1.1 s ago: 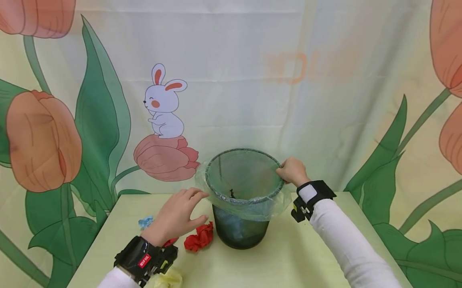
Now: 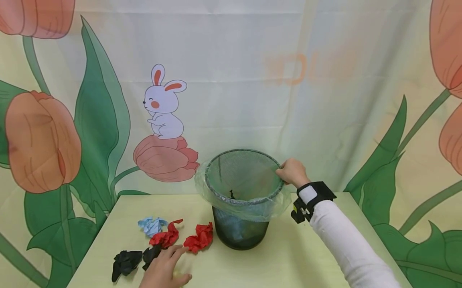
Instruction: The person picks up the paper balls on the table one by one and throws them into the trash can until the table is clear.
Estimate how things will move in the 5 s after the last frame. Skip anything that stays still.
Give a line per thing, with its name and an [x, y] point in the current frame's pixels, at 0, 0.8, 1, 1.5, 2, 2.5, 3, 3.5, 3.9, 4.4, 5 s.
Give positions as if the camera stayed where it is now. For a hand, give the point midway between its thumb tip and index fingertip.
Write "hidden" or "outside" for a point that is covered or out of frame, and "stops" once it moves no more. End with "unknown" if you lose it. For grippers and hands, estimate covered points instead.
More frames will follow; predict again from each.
yellow crumpled paper ball: [174, 280] [178, 280] [178, 280] [177, 282] [178, 280] [181, 266] [188, 250] [194, 237] [194, 218] [194, 201] [198, 181]
left hand: [192, 250] [187, 268] [186, 270] [186, 273] [185, 272] [186, 256] [191, 240] [198, 229] [196, 212] [195, 197] [199, 179]

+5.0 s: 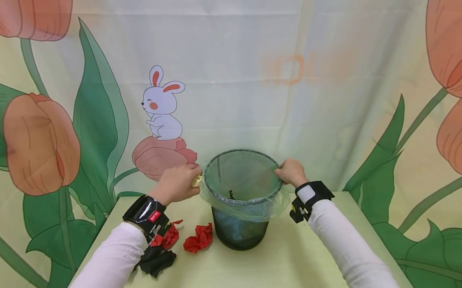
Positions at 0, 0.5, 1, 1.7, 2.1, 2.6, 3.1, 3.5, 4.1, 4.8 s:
yellow crumpled paper ball: [196, 182] [205, 169] [214, 164] [233, 160] [243, 161] [246, 161] [244, 195] stops
left hand: [198, 179] [203, 170] [212, 164] [230, 161] [239, 162] [241, 163] [242, 163] [240, 164] [229, 165] [201, 173]

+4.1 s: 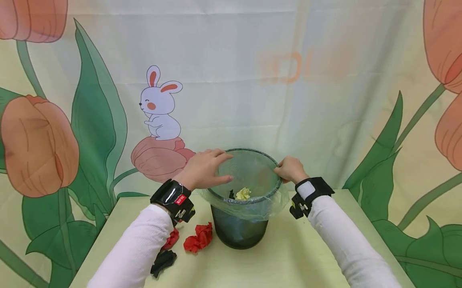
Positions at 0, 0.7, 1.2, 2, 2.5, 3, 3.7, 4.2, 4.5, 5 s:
black crumpled paper ball: [165, 261] [165, 261] [165, 261] [165, 261] [165, 261] [167, 257] [166, 257] [166, 248] [166, 242] [168, 229]
left hand: [227, 164] [199, 173] [187, 193] [175, 229] [173, 244] [174, 248] [170, 248] [170, 238] [171, 231] [173, 218]

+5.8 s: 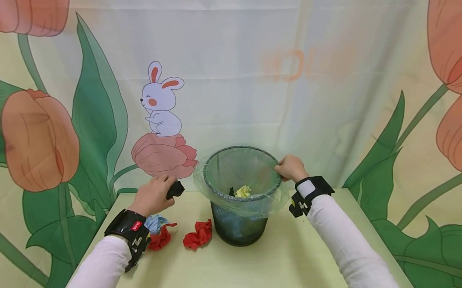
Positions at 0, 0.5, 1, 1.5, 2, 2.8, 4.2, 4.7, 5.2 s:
black crumpled paper ball: [175, 190] [179, 172] [190, 160] [206, 154] [223, 151] [241, 152] [234, 193] stops
left hand: [177, 185] [180, 170] [191, 158] [203, 154] [217, 150] [234, 151] [236, 157] [218, 158] [194, 161]

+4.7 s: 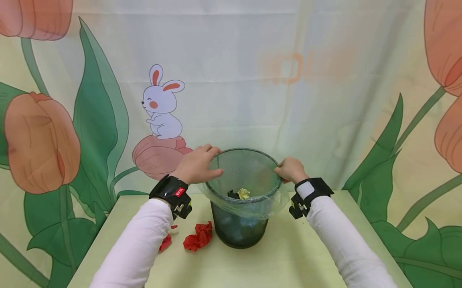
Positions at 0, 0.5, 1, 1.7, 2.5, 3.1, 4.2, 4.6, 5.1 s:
black crumpled paper ball: [133, 257] [133, 257] [133, 257] [133, 257] [133, 257] [138, 255] [140, 252] [140, 241] [150, 222]
left hand: [218, 160] [194, 163] [179, 174] [158, 201] [145, 234] [145, 247] [143, 244] [142, 234] [149, 217]

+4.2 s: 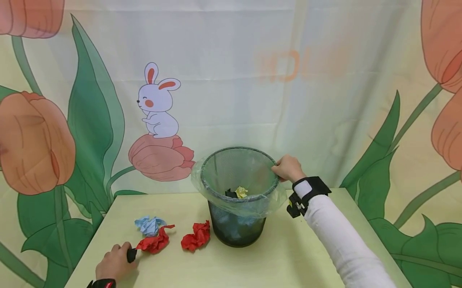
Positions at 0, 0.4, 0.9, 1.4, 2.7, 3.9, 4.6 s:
black crumpled paper ball: [131, 255] [131, 245] [139, 225] [150, 210] [177, 175] [205, 158] [222, 159]
left hand: [140, 244] [139, 234] [147, 216] [156, 203] [180, 172] [203, 157] [219, 158]

